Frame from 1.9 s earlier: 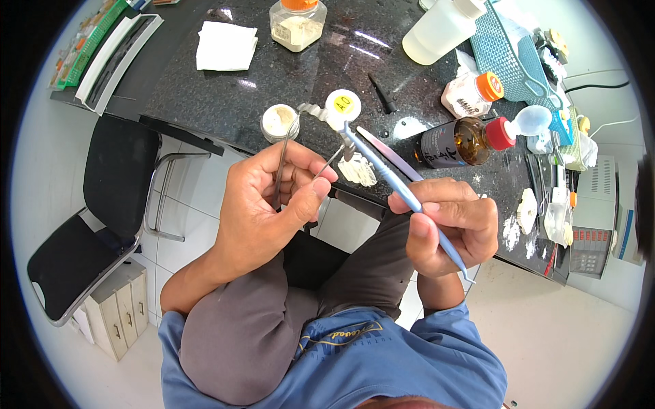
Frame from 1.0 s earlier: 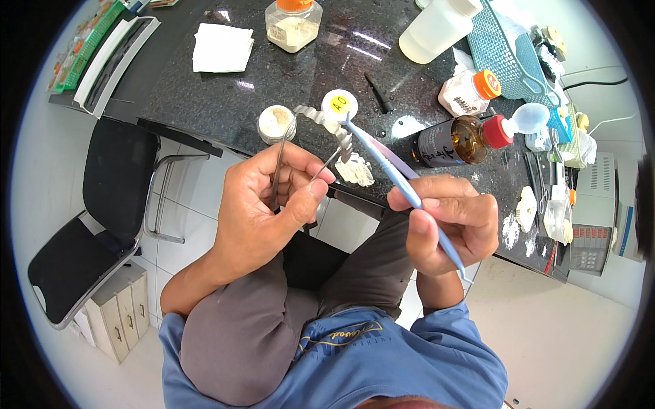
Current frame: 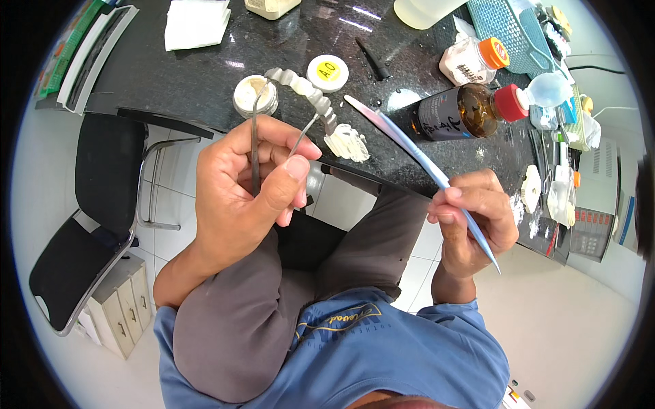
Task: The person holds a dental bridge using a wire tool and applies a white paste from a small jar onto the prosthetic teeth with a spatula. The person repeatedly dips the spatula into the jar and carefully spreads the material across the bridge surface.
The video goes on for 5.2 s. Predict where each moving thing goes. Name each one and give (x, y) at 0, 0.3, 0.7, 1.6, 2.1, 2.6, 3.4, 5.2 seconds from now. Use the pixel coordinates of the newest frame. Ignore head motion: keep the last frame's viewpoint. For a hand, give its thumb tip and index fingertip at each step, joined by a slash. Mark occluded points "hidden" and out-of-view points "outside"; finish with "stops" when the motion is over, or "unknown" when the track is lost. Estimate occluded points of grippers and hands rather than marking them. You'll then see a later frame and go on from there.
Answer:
blue double-ended dental spatula: (442, 182) (419, 195) (418, 197) (415, 173) (410, 175) (409, 174) (419, 188) (413, 172)
right hand: (430, 205)/(450, 191) (420, 201)/(437, 193) (421, 207)/(440, 201) (412, 194)/(441, 186) (412, 194)/(440, 186) (412, 193)/(442, 182) (415, 190)/(435, 187) (403, 185)/(430, 173)

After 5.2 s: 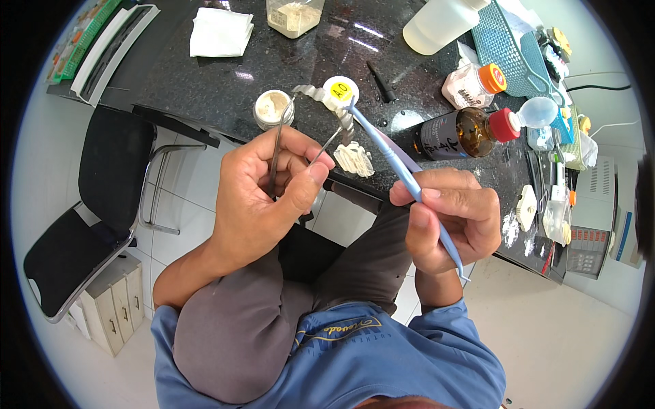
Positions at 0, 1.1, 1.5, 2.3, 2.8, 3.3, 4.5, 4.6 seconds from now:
blue double-ended dental spatula: (413, 188) (445, 178) (427, 209) (411, 193) (408, 193) (417, 211) (411, 185) (408, 188)
left hand: (322, 168)/(319, 163) (319, 167)/(320, 165) (315, 168)/(320, 164) (315, 162)/(321, 164) (314, 160)/(320, 165) (311, 155)/(324, 164) (312, 149)/(323, 163) (313, 148)/(323, 163)
right hand: (403, 200)/(428, 189) (433, 200)/(454, 187) (420, 208)/(438, 206) (398, 202)/(434, 197) (394, 203)/(426, 197) (412, 206)/(431, 206) (394, 190)/(429, 186) (395, 190)/(429, 187)

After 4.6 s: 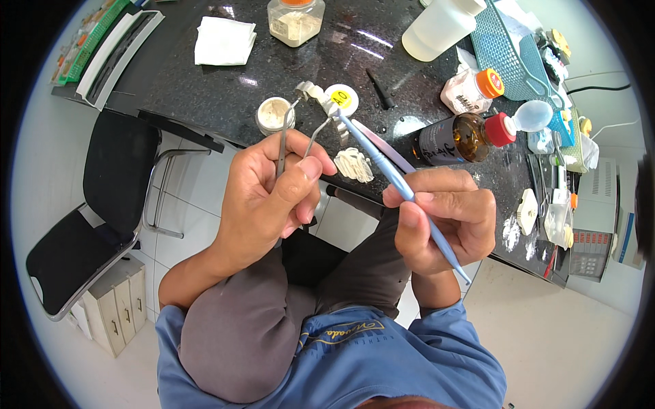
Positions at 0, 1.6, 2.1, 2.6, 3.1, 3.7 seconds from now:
blue double-ended dental spatula: (406, 192) (408, 188) (407, 187) (406, 188) (421, 216) (442, 199)
left hand: (314, 154)/(324, 168) (315, 155)/(324, 170) (317, 156)/(325, 170) (315, 159)/(323, 170) (313, 160)/(320, 171) (323, 166)/(323, 172)
right hand: (393, 194)/(426, 191) (392, 194)/(426, 190) (395, 191)/(426, 187) (400, 191)/(430, 186) (412, 210)/(431, 211) (430, 210)/(456, 206)

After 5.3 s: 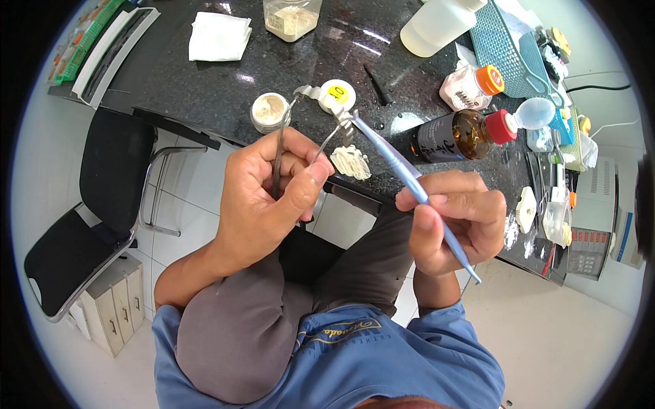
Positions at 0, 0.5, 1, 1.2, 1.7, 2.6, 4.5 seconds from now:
blue double-ended dental spatula: (419, 192) (415, 197) (420, 189) (419, 190) (415, 213) (410, 194) (412, 212)
right hand: (406, 199)/(438, 193) (405, 201)/(435, 198) (407, 196)/(438, 190) (409, 194)/(438, 188) (405, 208)/(423, 206) (399, 199)/(429, 194) (401, 208)/(415, 203)

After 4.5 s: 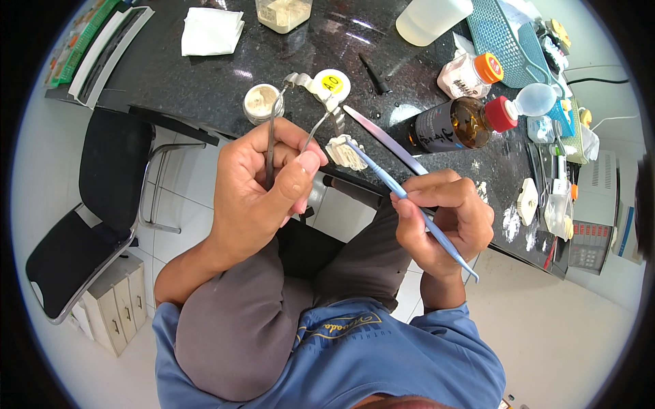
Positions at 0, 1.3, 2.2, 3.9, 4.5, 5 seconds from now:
blue double-ended dental spatula: (411, 203) (411, 177) (421, 178) (407, 177) stops
right hand: (400, 199)/(414, 195) (398, 184)/(429, 180) (415, 186)/(443, 177) (398, 183)/(424, 175) (392, 183)/(420, 172) unknown

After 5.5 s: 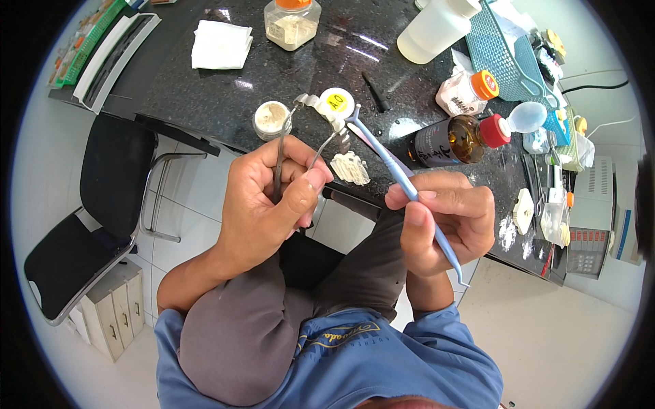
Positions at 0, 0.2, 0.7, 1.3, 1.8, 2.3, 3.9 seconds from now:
blue double-ended dental spatula: (411, 191) (405, 196) (402, 190) (405, 188) (406, 212) (402, 191) hidden
right hand: (395, 196)/(422, 189) (394, 200)/(421, 193) (391, 196)/(417, 190) (394, 195)/(422, 188) (397, 212)/(411, 206) (389, 197)/(416, 188) unknown

